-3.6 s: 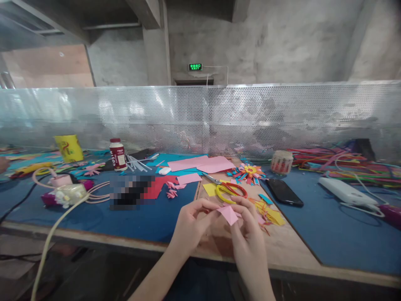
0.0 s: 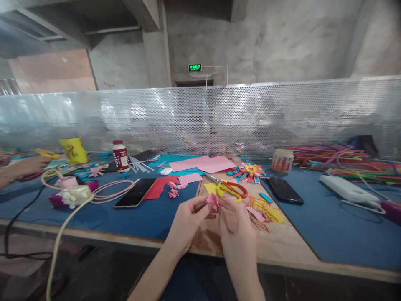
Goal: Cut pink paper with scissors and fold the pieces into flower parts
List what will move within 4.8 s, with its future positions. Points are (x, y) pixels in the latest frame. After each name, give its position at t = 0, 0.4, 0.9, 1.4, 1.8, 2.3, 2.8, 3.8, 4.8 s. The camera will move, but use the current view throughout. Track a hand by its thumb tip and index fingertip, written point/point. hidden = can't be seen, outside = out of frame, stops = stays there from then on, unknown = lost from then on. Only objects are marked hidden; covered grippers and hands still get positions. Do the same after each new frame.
right hand: (223, 210)/(221, 201) (218, 217)/(215, 202) (216, 221)/(215, 200) (218, 221)/(215, 200) (228, 216)/(230, 194) (229, 214)/(230, 196) (217, 210)/(212, 210) (216, 212)/(213, 214) (220, 208)/(218, 207)

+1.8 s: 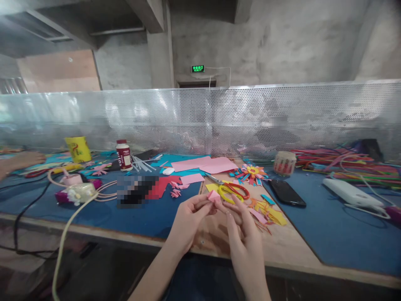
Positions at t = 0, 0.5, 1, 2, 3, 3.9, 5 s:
small folded pink paper: (214, 198) (213, 201) (214, 203) (214, 203) (215, 205) (219, 209) (219, 207)
left hand: (213, 203)/(214, 195) (213, 203)/(214, 198) (213, 203)/(214, 200) (213, 204)/(214, 201) (216, 207)/(218, 204) (216, 205)/(221, 204) (217, 211)/(222, 206)
right hand: (230, 217)/(233, 196) (231, 214)/(233, 197) (219, 210)/(215, 210) (218, 212)/(215, 214) (222, 209)/(220, 208) stops

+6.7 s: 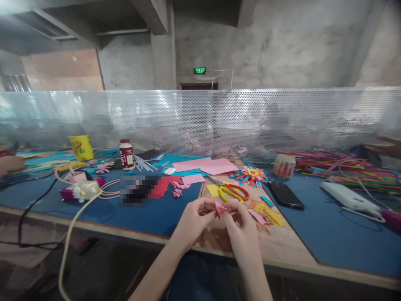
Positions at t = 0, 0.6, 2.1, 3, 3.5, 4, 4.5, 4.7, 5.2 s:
right hand: (224, 209)/(223, 209) (224, 213)/(222, 207) (224, 214)/(219, 201) (224, 213)/(219, 203) (225, 219)/(221, 204) (224, 209)/(221, 208) (224, 210)/(222, 209) (224, 210)/(221, 209) (224, 205)/(221, 208)

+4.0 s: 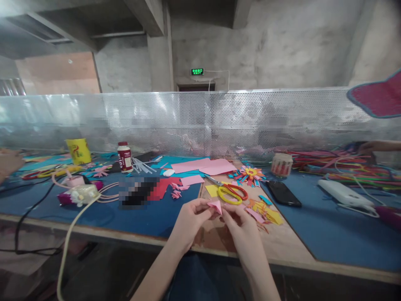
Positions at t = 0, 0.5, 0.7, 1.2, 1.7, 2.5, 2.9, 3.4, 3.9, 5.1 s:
right hand: (223, 209)/(219, 208) (223, 210)/(220, 209) (222, 210)/(220, 210) (223, 206)/(220, 208) (223, 207)/(220, 208) (224, 207)/(221, 210) (223, 208)/(220, 207) (221, 211)/(216, 211) (220, 211)/(217, 220) (226, 210)/(221, 212)

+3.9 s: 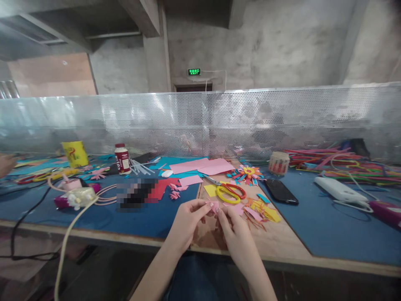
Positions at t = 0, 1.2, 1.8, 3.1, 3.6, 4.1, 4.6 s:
left hand: (212, 204)/(217, 203) (220, 215)/(217, 211) (217, 212)/(217, 217) (212, 205)/(213, 208) (210, 201)/(216, 204) stops
right hand: (218, 211)/(215, 219) (224, 210)/(219, 211) (222, 211)/(218, 212) (220, 209)/(216, 215) (218, 213)/(214, 208) stops

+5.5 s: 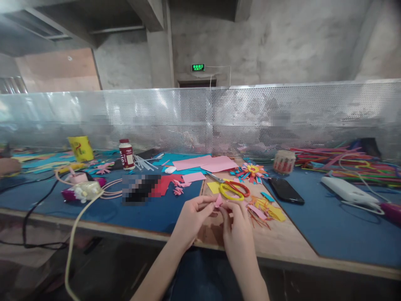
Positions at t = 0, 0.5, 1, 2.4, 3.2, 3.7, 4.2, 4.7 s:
left hand: (217, 203)/(220, 200) (218, 206)/(223, 202) (219, 207)/(226, 201) (222, 210)/(226, 201) (222, 210)/(225, 199) (221, 209)/(225, 205) (223, 209)/(224, 204) (219, 206)/(215, 198)

